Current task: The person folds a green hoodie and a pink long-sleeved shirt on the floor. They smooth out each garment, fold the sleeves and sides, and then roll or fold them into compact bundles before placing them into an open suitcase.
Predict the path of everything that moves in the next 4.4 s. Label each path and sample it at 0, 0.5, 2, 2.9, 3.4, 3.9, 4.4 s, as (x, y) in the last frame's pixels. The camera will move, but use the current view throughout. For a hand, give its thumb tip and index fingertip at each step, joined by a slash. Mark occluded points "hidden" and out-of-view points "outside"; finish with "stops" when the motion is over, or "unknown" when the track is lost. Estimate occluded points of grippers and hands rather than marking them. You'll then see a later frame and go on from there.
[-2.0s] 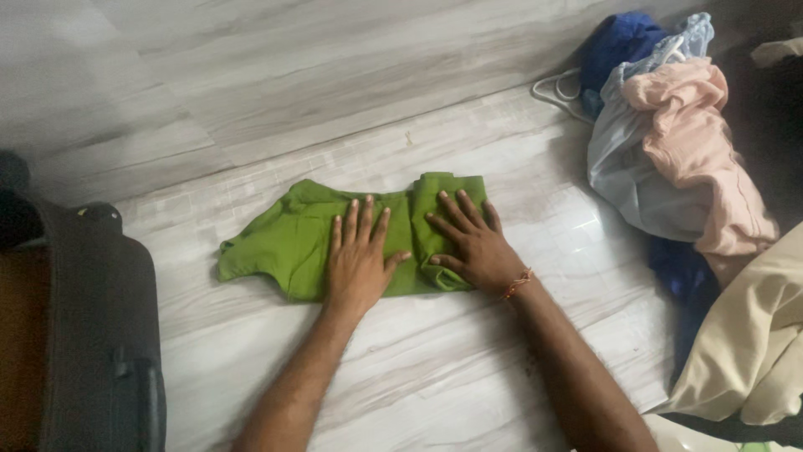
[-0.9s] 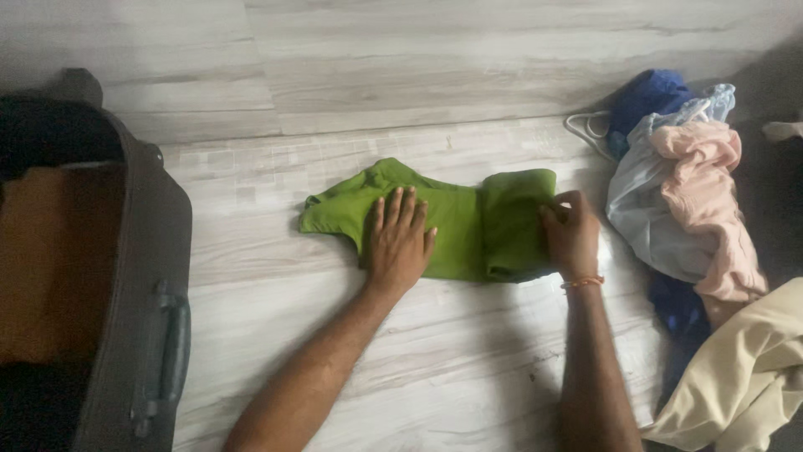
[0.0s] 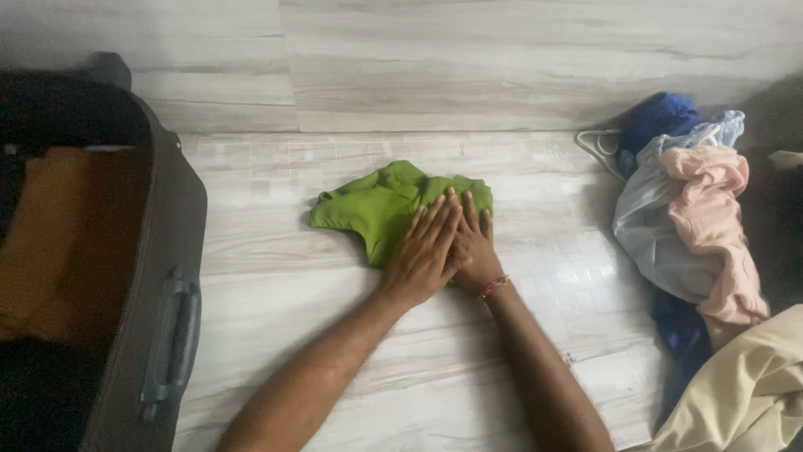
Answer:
green garment: (414, 220) (428, 228) (421, 218) (430, 235) (427, 237) (427, 235) (430, 227)
left hand: (465, 251)/(451, 203) (469, 302)/(470, 258) (392, 252)/(381, 189) (389, 209)/(378, 197) (434, 248)/(425, 202) (420, 309)/(420, 226) (399, 253)/(419, 230)
right hand: (434, 245)/(435, 201) (517, 242)/(503, 216) (464, 253)/(466, 198) (480, 214)/(485, 203) (427, 249)/(430, 208) (426, 300)/(426, 247) (442, 261)/(437, 247)

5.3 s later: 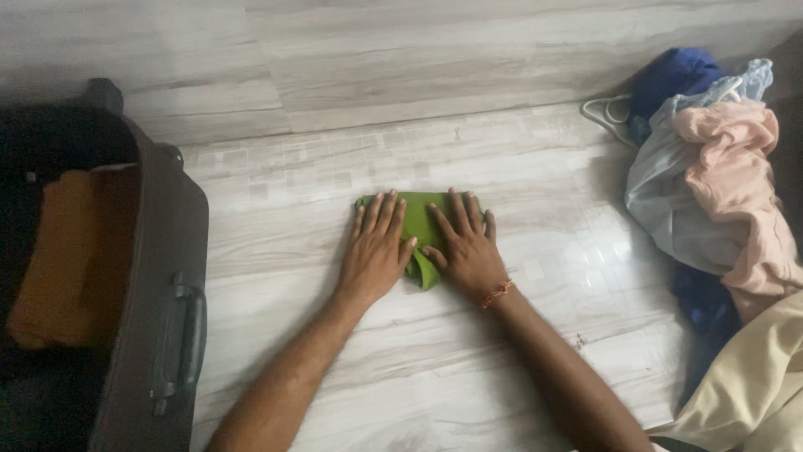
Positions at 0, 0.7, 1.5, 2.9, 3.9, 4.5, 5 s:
green garment: (420, 226) (447, 262) (439, 250) outside (43, 252) (46, 274) (46, 274)
left hand: (414, 240)/(400, 201) (418, 266)/(422, 246) (412, 259)/(382, 235) outside (70, 313)/outside (38, 211)/(25, 202) (412, 232)/(392, 189)
right hand: (423, 250)/(433, 206) (474, 238)/(473, 212) (465, 261)/(497, 224) outside (88, 224)/(45, 204) (110, 203)/(87, 168) (436, 235)/(444, 203)

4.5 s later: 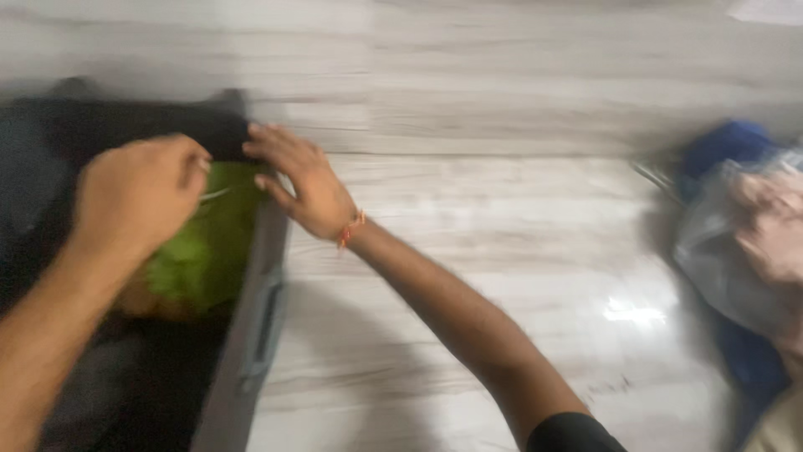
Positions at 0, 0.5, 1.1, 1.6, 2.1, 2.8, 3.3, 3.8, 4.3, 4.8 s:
pink trousers: (773, 232) (773, 232) outside outside (796, 248) (458, 323) (450, 324) (440, 304) (437, 237) (458, 257)
light blue drawstring garment: (721, 245) (721, 245) (721, 245) (721, 245) (718, 254) (711, 270) (772, 208) (742, 211) stops
left hand: (213, 181)/(201, 174) (488, 248)/(471, 206) (509, 246)/(490, 207) (509, 242)/(490, 206) (506, 243)/(489, 210) (419, 281)/(406, 262) (389, 276)/(382, 271) (385, 237)/(381, 238) (378, 293)/(364, 279) (413, 322)/(391, 284)
right hand: (264, 183)/(254, 152) (511, 253)/(521, 224) (780, 223)/outside outside (536, 83)/(548, 25) (603, 280)/(603, 246) (747, 245)/(772, 227) (487, 387)/(481, 306) (465, 201)/(452, 179) (484, 296)/(467, 251)

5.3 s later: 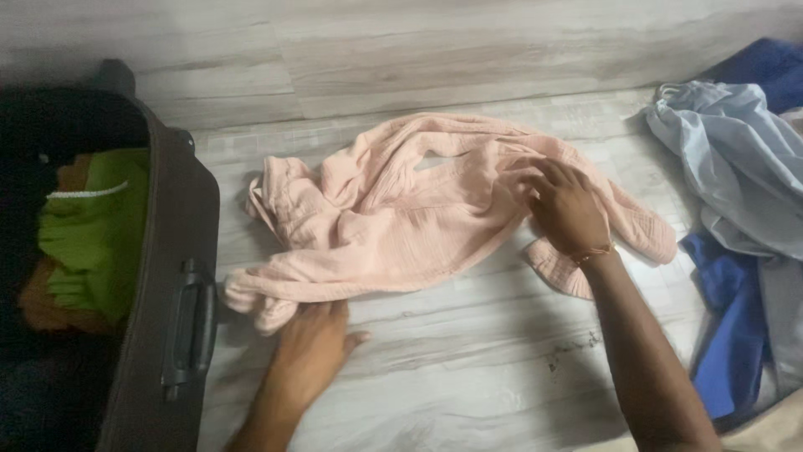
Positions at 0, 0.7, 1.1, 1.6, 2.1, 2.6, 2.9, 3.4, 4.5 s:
pink trousers: (420, 220) (404, 247) (404, 242) (426, 254) (411, 252) (409, 263) (412, 263) (428, 258) (463, 265)
left hand: (379, 333)/(358, 286) (336, 289)/(310, 260) (331, 240)/(278, 199) (346, 235)/(329, 192) (338, 243)/(322, 187) (290, 215)/(294, 183) (283, 212)/(275, 193) (290, 224)/(237, 175) (327, 255)/(320, 232)
right hand: (527, 200)/(522, 179) (509, 236)/(517, 219) (512, 169)/(514, 161) (541, 194)/(546, 189) (514, 195)/(522, 186) (540, 188)/(535, 174) (584, 184)/(578, 175) (647, 190)/(659, 185) (452, 240)/(467, 226)

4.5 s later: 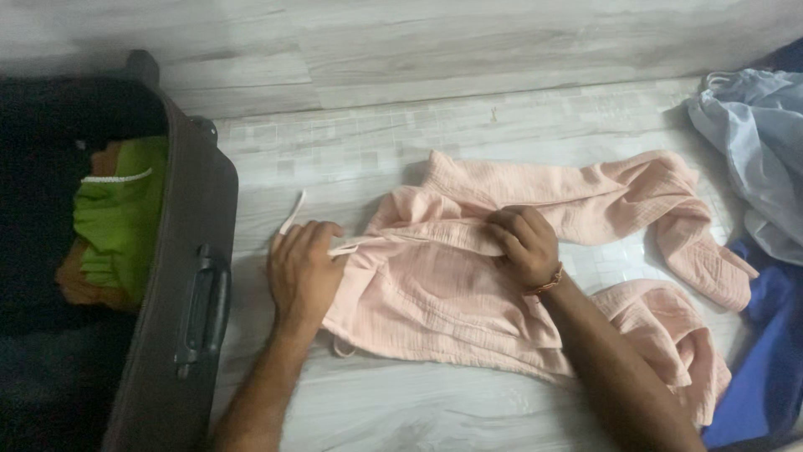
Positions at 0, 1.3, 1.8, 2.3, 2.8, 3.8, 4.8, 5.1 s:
pink trousers: (483, 264) (460, 241) (451, 247) (450, 248) (447, 248) (442, 258) (421, 236) (401, 217)
left hand: (346, 249)/(339, 226) (383, 188)/(368, 151) (353, 187)/(356, 152) (340, 193)/(298, 150) (378, 228)/(358, 168) (391, 242)/(383, 185) (377, 228)/(361, 185) (396, 201)/(374, 153)
right hand: (473, 238)/(488, 224) (487, 220)/(492, 207) (504, 206)/(504, 182) (511, 200)/(521, 172) (518, 206)/(515, 185) (597, 231)/(611, 181) (599, 182)/(622, 144) (591, 177)/(608, 146)

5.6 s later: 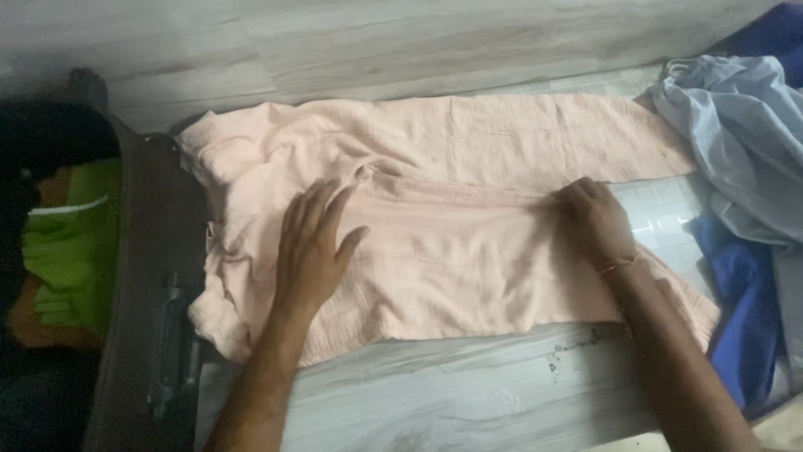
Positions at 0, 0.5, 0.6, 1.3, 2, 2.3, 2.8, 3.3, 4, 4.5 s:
pink trousers: (408, 213) (404, 216) (410, 217) (417, 216) (409, 219) (403, 201) (410, 198) (434, 166) (434, 237) (435, 232)
left hand: (363, 229)/(342, 186) (304, 258)/(278, 210) (299, 258)/(281, 210) (339, 295)/(316, 235) (286, 356)/(279, 319) (285, 303)/(283, 291) (170, 302)/(180, 284) (329, 140)/(327, 124) (331, 265)/(308, 226) (257, 182)/(269, 170)
right hand: (568, 207)/(563, 201) (516, 250)/(515, 218) (493, 275)/(491, 230) (527, 289)/(534, 236) (638, 311)/(626, 290) (698, 245)/(694, 233) (687, 152)/(685, 144) (605, 115)/(611, 113) (571, 246)/(581, 220) (571, 215)/(561, 201)

